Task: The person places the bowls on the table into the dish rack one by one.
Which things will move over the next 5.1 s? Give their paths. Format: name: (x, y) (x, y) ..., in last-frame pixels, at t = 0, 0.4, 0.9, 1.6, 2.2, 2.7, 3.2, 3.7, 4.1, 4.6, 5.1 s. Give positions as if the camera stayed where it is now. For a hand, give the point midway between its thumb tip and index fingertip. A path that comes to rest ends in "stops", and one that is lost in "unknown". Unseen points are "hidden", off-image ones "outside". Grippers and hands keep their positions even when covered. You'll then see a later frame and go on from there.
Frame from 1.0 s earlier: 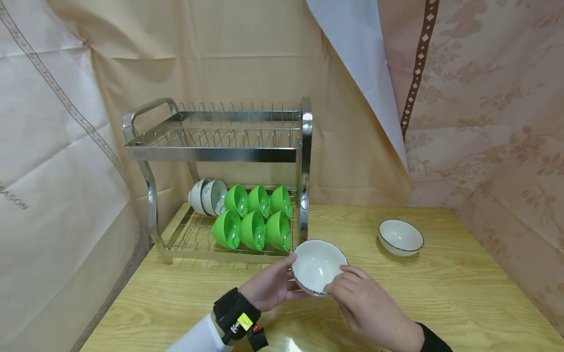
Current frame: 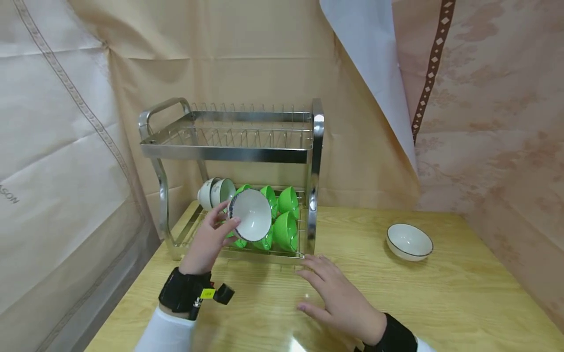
white patterned ceramic bowl: (249, 215) (208, 208) (200, 215) (210, 220) stops
left hand: (234, 209) (204, 203) (204, 213) (213, 218) (208, 216) (204, 217) (241, 209) (320, 272) unknown
right hand: (297, 288) (268, 287) (267, 289) (267, 290) (268, 288) (273, 286) (301, 280) (345, 277) (348, 276) (382, 250) (400, 254)

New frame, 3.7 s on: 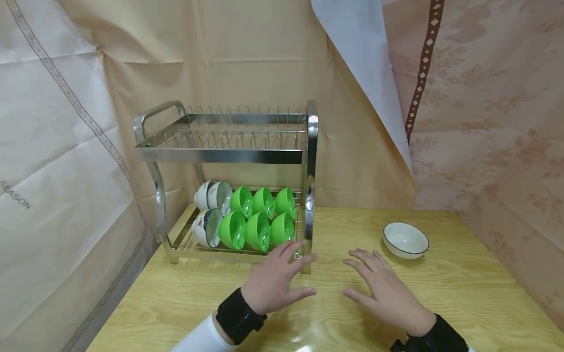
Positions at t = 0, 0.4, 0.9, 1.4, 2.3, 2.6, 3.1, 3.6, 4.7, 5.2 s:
white patterned ceramic bowl: (405, 240) (405, 240) (405, 240) (407, 237) (397, 242) (376, 239) (333, 268) (326, 272) (211, 253) (179, 230)
right hand: (342, 276) (345, 275) (379, 249) (397, 252) (394, 252) (375, 257) (340, 296) (337, 303) (294, 283) (271, 282)

